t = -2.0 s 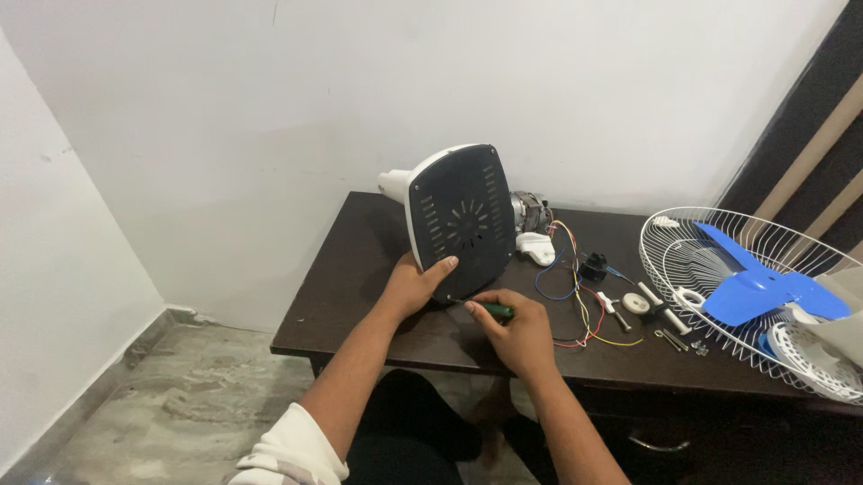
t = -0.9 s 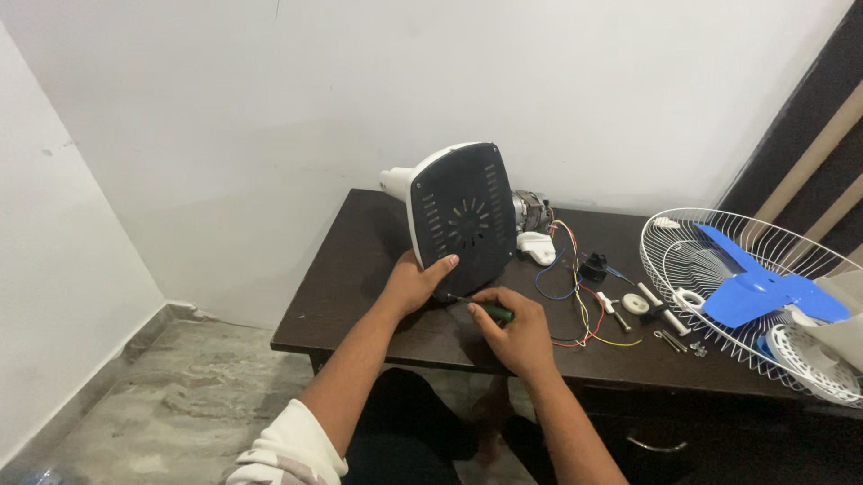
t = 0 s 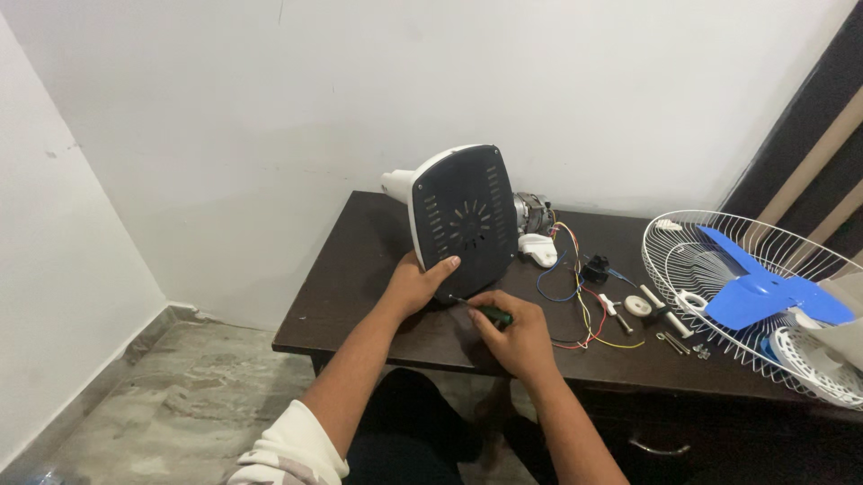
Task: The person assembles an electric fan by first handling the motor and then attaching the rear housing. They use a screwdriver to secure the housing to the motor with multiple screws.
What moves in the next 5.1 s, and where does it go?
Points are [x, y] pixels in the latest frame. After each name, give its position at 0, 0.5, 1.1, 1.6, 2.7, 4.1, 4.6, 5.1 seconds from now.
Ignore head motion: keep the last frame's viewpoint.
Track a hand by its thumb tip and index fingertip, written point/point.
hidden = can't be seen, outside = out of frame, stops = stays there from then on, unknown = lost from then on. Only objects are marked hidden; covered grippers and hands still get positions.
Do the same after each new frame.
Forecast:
green-handled screwdriver: [484, 310] [484, 316] [482, 317] [481, 307] [463, 305] [466, 300] [464, 303] [459, 304]
right hand: [472, 311]/[474, 301] [474, 317]/[472, 308] [470, 315]/[466, 308] [467, 291]/[474, 291] [448, 307]/[456, 298] [450, 295]/[462, 296] [449, 296]/[460, 295] [448, 302]/[457, 300]

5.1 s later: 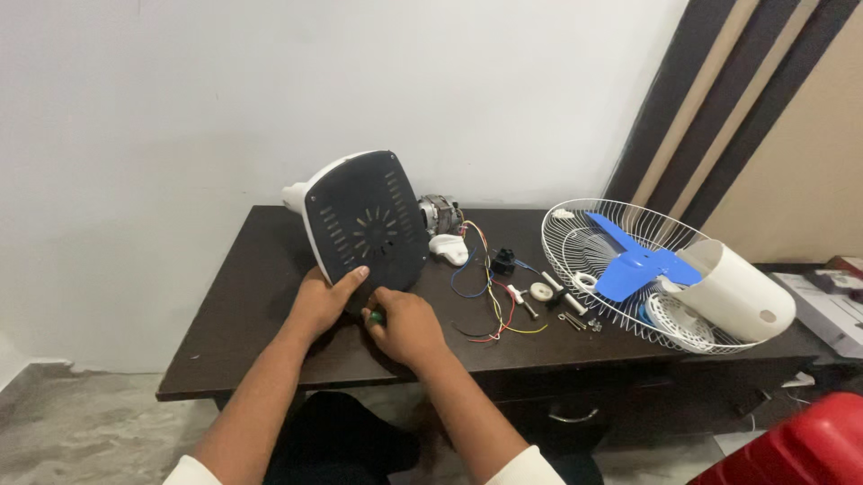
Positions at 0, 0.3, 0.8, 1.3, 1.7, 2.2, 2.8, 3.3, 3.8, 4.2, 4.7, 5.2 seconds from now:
green-handled screwdriver: [376, 314] [384, 315] [397, 328] [394, 324] [461, 331] [611, 345] [613, 334] [633, 354] [543, 339] [471, 287] stops
right hand: [364, 314]/[375, 310] [373, 313]/[381, 309] [384, 330]/[384, 320] [390, 326]/[391, 315] [446, 318]/[449, 300] [601, 338]/[607, 331] [598, 330]/[603, 324] [620, 324]/[655, 299] [546, 308]/[539, 281] [460, 285]/[463, 278] stops

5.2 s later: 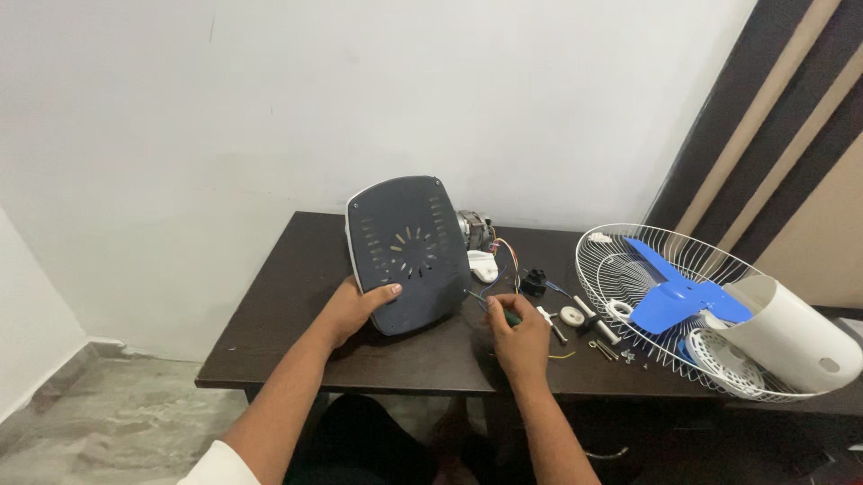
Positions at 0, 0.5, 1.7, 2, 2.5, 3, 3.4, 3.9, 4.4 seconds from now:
left hand: [394, 288]/[390, 275] [396, 306]/[392, 281] [394, 307]/[394, 282] [393, 307]/[393, 280] [392, 305]/[394, 283] [395, 310]/[393, 286] [395, 318]/[393, 297] stops
right hand: [487, 298]/[488, 302] [480, 304]/[486, 306] [484, 304]/[480, 304] [478, 312]/[480, 321] [477, 322]/[488, 316] [487, 297]/[491, 312] [474, 317]/[484, 312] stops

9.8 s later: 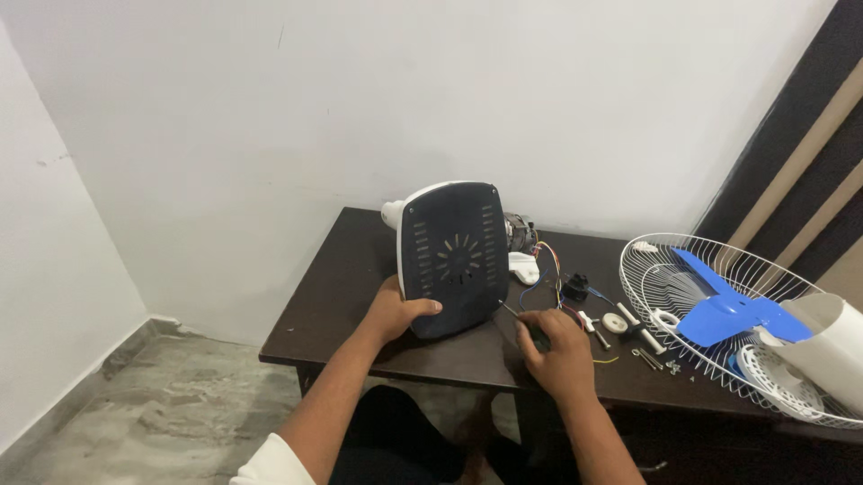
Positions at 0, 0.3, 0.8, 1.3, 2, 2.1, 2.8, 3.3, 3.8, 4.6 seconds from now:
green-handled screwdriver: [529, 325] [530, 324] [527, 328] [527, 331] [531, 334] [537, 328] [512, 313] [519, 312] [525, 327] [525, 327]
small silver screw: [500, 302] [501, 303] [499, 304] [499, 304] [500, 304] hidden hidden hidden [550, 301] [681, 375]
left hand: [435, 308]/[433, 283] [435, 307]/[434, 286] [433, 309]/[433, 286] [434, 308]/[433, 287] [433, 308]/[433, 281] [433, 308]/[432, 283] [435, 309]/[434, 282] [436, 312]/[434, 291] [435, 311]/[431, 283] [434, 316]/[415, 284]
right hand: [521, 328]/[524, 316] [522, 320]/[527, 314] [519, 333]/[521, 323] [518, 328]/[523, 322] [520, 327]/[525, 316] [524, 326]/[529, 313] [498, 302]/[507, 306] [508, 312]/[519, 311] [551, 308]/[554, 295] [685, 379]/[691, 374]

